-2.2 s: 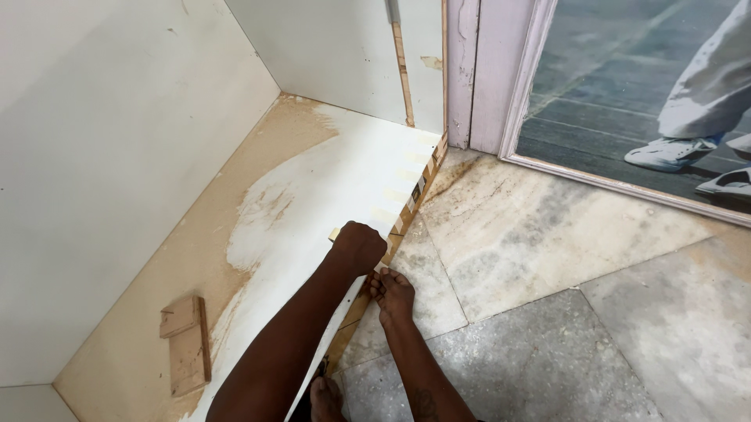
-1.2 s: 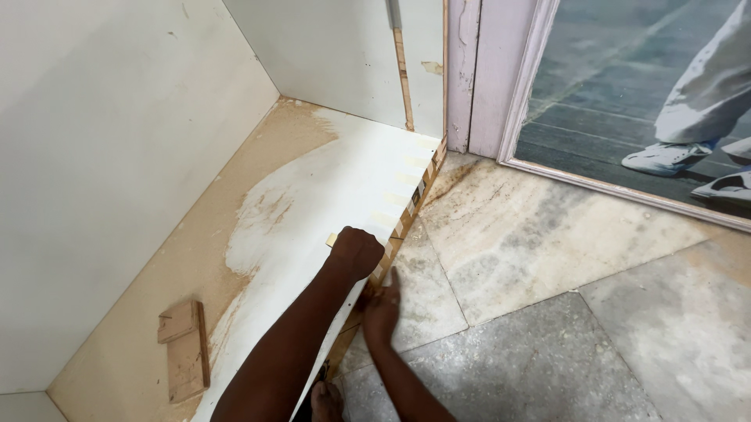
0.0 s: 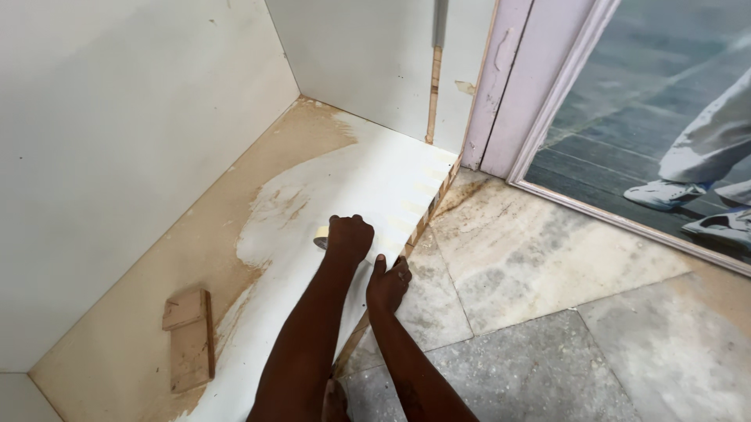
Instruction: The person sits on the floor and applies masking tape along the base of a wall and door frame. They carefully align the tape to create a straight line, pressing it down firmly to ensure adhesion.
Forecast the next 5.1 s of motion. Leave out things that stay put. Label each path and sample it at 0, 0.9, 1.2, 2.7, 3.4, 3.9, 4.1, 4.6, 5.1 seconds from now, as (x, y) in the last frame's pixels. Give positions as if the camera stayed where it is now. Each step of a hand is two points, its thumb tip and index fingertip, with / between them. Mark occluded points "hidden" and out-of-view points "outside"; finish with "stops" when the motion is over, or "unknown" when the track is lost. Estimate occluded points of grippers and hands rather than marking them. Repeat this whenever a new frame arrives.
roll of cream masking tape: (323, 237) (320, 245) (323, 245) (341, 274) (343, 267) (336, 262) (334, 260) (312, 250) (313, 255)
left hand: (361, 242)/(358, 242) (361, 258)/(359, 258) (339, 257)/(340, 247) (369, 299)/(368, 298) (376, 296)/(370, 291) (370, 289)/(365, 287) (369, 282)/(363, 283) (349, 274)/(342, 273) (350, 266)/(347, 267)
right hand: (380, 256)/(404, 257) (368, 254)/(401, 261) (359, 256)/(409, 257) (387, 304)/(386, 305) (380, 299)/(378, 301) (362, 326)/(390, 292) (358, 322)/(386, 289) (378, 297)/(385, 288) (363, 280)/(387, 280)

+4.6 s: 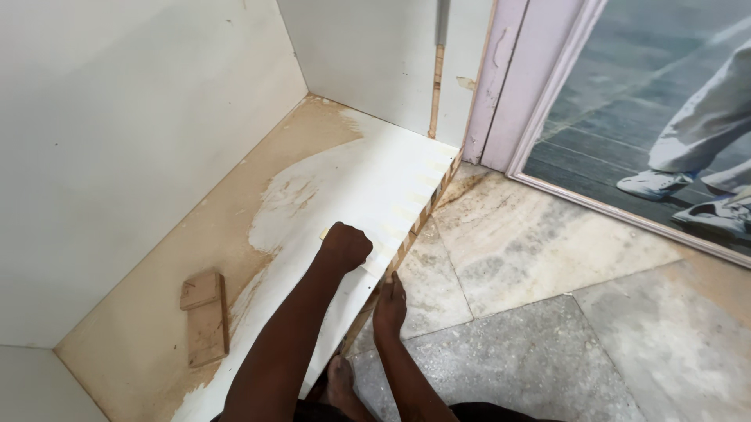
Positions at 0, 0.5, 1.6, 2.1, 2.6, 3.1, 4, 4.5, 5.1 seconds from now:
roll of cream masking tape: (325, 234) (325, 240) (329, 243) (365, 300) (384, 328) (374, 334) (337, 271) (334, 272) (331, 269)
left hand: (359, 258)/(353, 258) (361, 251)/(358, 252) (345, 258)/(346, 249) (367, 312)/(377, 280) (388, 345)/(395, 296) (374, 352)/(382, 307) (367, 295)/(364, 293) (368, 293)/(363, 294) (364, 288)/(361, 289)
right hand: (387, 282)/(394, 274) (373, 265)/(396, 266) (353, 262)/(407, 261) (389, 303)/(389, 289) (397, 320)/(392, 315) (388, 325)/(388, 323) (376, 296)/(375, 297) (375, 304)/(379, 298) (378, 314)/(384, 287)

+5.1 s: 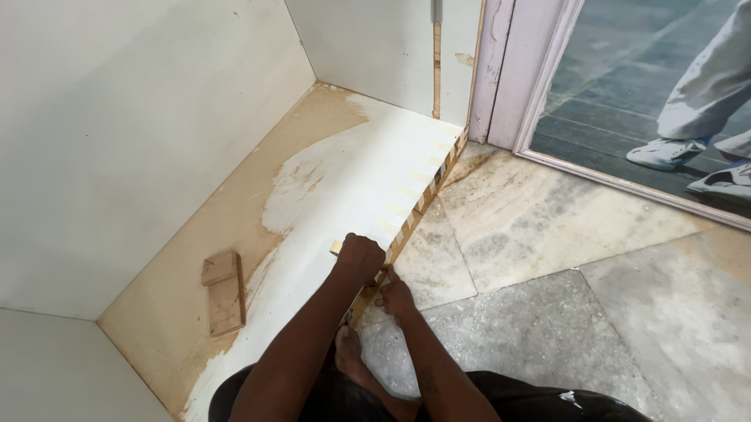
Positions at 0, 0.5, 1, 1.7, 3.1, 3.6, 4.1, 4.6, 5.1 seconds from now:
roll of cream masking tape: (337, 247) (336, 247) (335, 247) (312, 238) (314, 239) (314, 243) (309, 248) (315, 235) (325, 242)
left hand: (369, 265)/(366, 266) (366, 262)/(364, 265) (366, 261)/(364, 265) (345, 253)/(342, 249) (352, 248)/(349, 245) (350, 253)/(349, 251) (346, 258)/(344, 258) (326, 237)/(324, 221) (333, 247)/(327, 227)
right hand: (384, 293)/(390, 268) (364, 331)/(375, 299) (371, 306)/(386, 275) (369, 262)/(385, 265) (357, 254)/(385, 264) (357, 256)/(389, 264) (354, 255)/(389, 266) (377, 261)/(396, 261) (366, 296)/(386, 275)

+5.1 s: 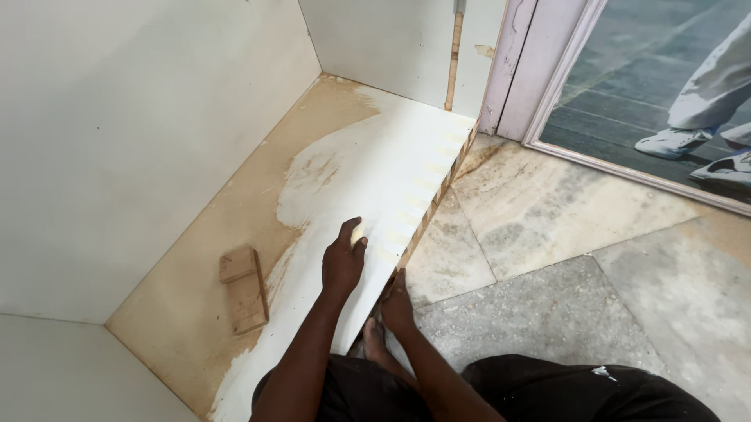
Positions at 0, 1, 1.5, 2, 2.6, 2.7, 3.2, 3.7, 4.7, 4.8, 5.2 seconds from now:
roll of cream masking tape: (356, 236) (383, 290) (388, 289) hidden hidden hidden hidden hidden hidden (327, 245) (327, 253)
left hand: (364, 240)/(356, 221) (384, 307)/(395, 282) (393, 296)/(391, 279) (385, 283)/(384, 284) (385, 287)/(386, 285) (386, 288)/(386, 284) (382, 280)/(383, 283) (380, 277)/(380, 281) (354, 258)/(354, 266) (358, 256)/(357, 264) (363, 270)/(362, 265)
right hand: (388, 289)/(405, 268) (395, 286)/(395, 280) (412, 286)/(412, 287) (403, 293)/(405, 294) (397, 290)/(397, 293) (396, 290)/(396, 294) (399, 306)/(409, 300) (385, 314)/(403, 289) (385, 276)/(401, 279) (383, 275)/(401, 279) (370, 272)/(401, 275)

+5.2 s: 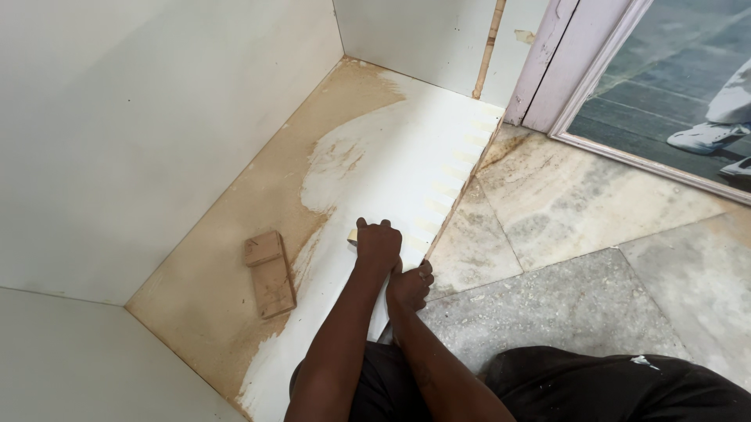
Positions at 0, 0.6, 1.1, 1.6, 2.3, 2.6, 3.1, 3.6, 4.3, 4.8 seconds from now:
roll of cream masking tape: (353, 237) (357, 237) (369, 227) (368, 231) (361, 238) (393, 234) (450, 309) (490, 287) outside outside
left hand: (389, 255)/(388, 250) (392, 262)/(388, 264) (392, 246)/(395, 228) (387, 241)/(378, 215) (381, 246)/(368, 215) (410, 248)/(398, 211) (467, 335)/(444, 261) outside outside outside
right hand: (395, 257)/(425, 262) (395, 260)/(427, 263) (384, 263)/(432, 261) (411, 273)/(413, 277) (370, 278)/(373, 252) (419, 247)/(407, 245) (465, 298)/(460, 305) (499, 279)/(487, 273) outside outside

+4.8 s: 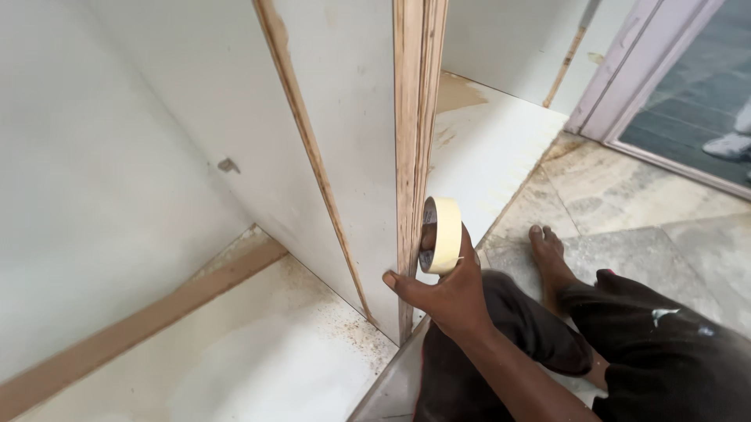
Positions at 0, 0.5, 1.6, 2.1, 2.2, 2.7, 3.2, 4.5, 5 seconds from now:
roll of cream masking tape: (440, 234) (443, 231) (575, 297) (566, 304) (561, 304) (558, 303) (555, 311) (545, 310) (548, 307)
left hand: (323, 382)/(317, 370) (312, 404)/(311, 389) (479, 327)/(486, 310) (426, 309)/(421, 295) (424, 307)/(419, 296) (428, 297)/(426, 296) (446, 296)/(445, 296) (458, 311)/(469, 287) (479, 259)/(482, 231)
right hand: (387, 274)/(422, 232) (398, 271)/(421, 243) (569, 296)/(561, 291) (565, 299)/(556, 296) (561, 298)/(552, 295) (560, 296)/(549, 293) (556, 305)/(546, 303) (545, 301)/(536, 302) (548, 300)/(537, 301)

